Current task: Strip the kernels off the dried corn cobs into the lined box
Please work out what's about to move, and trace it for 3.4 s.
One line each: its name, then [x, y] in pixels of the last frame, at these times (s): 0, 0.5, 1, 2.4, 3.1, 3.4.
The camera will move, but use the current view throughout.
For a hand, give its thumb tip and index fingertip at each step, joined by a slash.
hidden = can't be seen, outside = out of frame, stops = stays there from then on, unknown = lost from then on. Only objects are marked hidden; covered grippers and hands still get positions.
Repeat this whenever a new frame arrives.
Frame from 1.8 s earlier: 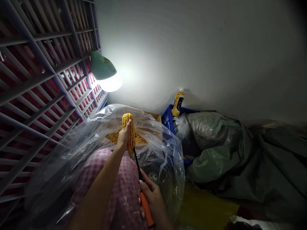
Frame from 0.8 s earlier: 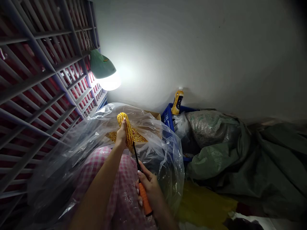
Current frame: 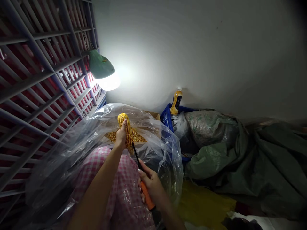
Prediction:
orange-handled screwdriver: [142, 178] [144, 176] [145, 175] [144, 165] [142, 171] [144, 172]
right hand: [138, 169]/[137, 159] [141, 166]/[139, 158] [139, 164]/[139, 156] [140, 166]/[139, 153] [141, 170]/[140, 158] [144, 176]/[141, 159]

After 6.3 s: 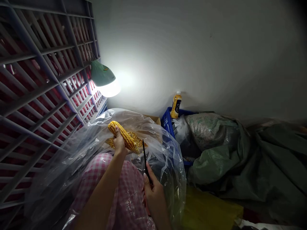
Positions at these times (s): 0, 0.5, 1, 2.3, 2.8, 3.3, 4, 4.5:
dried yellow corn cob: [125, 136] [127, 138] [128, 138] [129, 140] hidden hidden [128, 141] [128, 141]
orange-handled screwdriver: [147, 175] [146, 182] [147, 187] [147, 195] [147, 183] [145, 180] [141, 179] [142, 176]
left hand: [116, 127]/[121, 129] [118, 126]/[128, 129] [124, 126]/[131, 131] [125, 128]/[132, 133] unknown
right hand: [142, 176]/[145, 165] [144, 179]/[143, 168] [145, 186]/[142, 174] [149, 183]/[143, 175] [144, 185]/[143, 171] [140, 178]/[141, 165] [138, 170]/[138, 160] [138, 171]/[137, 160]

